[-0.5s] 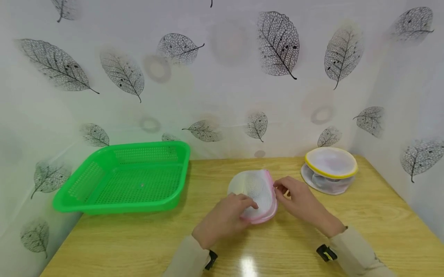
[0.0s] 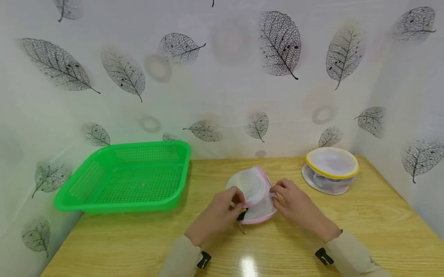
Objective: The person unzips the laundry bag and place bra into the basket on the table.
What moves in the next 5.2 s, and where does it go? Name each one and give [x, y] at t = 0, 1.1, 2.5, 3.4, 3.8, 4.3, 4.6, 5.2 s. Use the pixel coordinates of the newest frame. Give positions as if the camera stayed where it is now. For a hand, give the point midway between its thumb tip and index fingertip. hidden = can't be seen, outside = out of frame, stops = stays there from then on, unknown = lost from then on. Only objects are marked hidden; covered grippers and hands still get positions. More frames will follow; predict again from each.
white mesh laundry bag with pink zipper: [253, 195] [250, 187] [249, 193] [272, 185] stops
yellow bra with black straps: [242, 213] [249, 196] [265, 183] [270, 171] [273, 164] [275, 161] [276, 157] [276, 147]
left hand: [243, 204] [238, 198] [232, 208] [159, 202] [147, 207] [143, 206] stops
right hand: [271, 197] [252, 208] [277, 185] [281, 174] [286, 170] [287, 167] [288, 165] [289, 155]

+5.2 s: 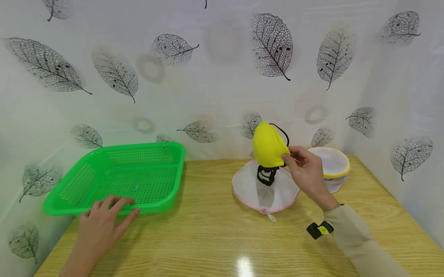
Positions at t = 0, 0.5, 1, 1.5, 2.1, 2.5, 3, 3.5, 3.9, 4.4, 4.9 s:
yellow bra with black straps: [269, 147] [263, 144] [247, 144] [226, 143] [195, 148] [174, 147] [160, 151] [151, 168] [149, 184] [152, 193] [155, 192]
right hand: [282, 155] [276, 153] [261, 154] [240, 154] [209, 156] [188, 154] [172, 157] [163, 170] [165, 177] [163, 182] [191, 184]

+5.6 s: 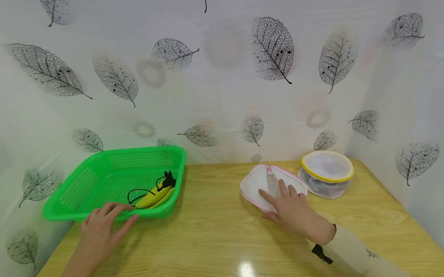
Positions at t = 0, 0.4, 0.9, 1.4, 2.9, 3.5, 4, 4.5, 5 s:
white mesh laundry bag with pink zipper: [273, 187] [269, 188] [232, 181] [218, 177] [211, 175] stops
round mesh laundry bag with yellow zipper: [327, 174] [327, 174] [327, 174] [327, 174] [327, 174] [324, 174] [298, 183] [281, 191] [275, 201]
right hand: [261, 204] [258, 208] [224, 202] [212, 197] [290, 174] [321, 182] [301, 195] [287, 204] [291, 215]

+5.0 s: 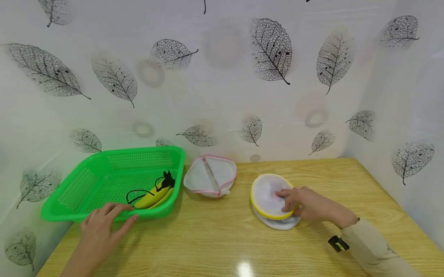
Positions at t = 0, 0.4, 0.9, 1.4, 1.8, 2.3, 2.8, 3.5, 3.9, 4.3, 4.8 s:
round mesh laundry bag with yellow zipper: [274, 201] [272, 203] [265, 209] [251, 207] [242, 205] [246, 204] [247, 206] stops
left hand: [135, 213] [136, 213] [135, 214] [163, 210] [224, 213] [246, 211] [245, 217] stops
right hand: [290, 214] [292, 215] [280, 225] [256, 226] [253, 209] [265, 177] [247, 180] [248, 180] [249, 179] [254, 179] [258, 181]

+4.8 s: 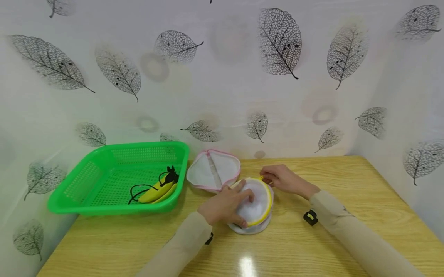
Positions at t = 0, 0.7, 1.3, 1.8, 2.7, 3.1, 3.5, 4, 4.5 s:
right hand: [263, 178] [269, 182] [270, 189] [272, 188] [275, 191] [275, 192] [277, 194] [278, 196] [279, 198]

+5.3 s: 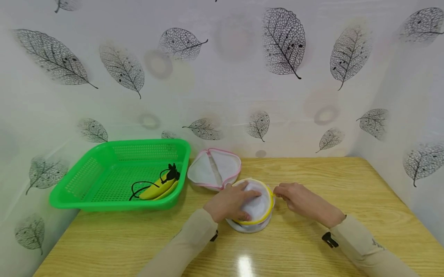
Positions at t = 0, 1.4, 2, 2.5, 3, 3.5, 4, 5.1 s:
right hand: [280, 198] [279, 205] [280, 207] [280, 200] [282, 195] [284, 197] [286, 198] [286, 204]

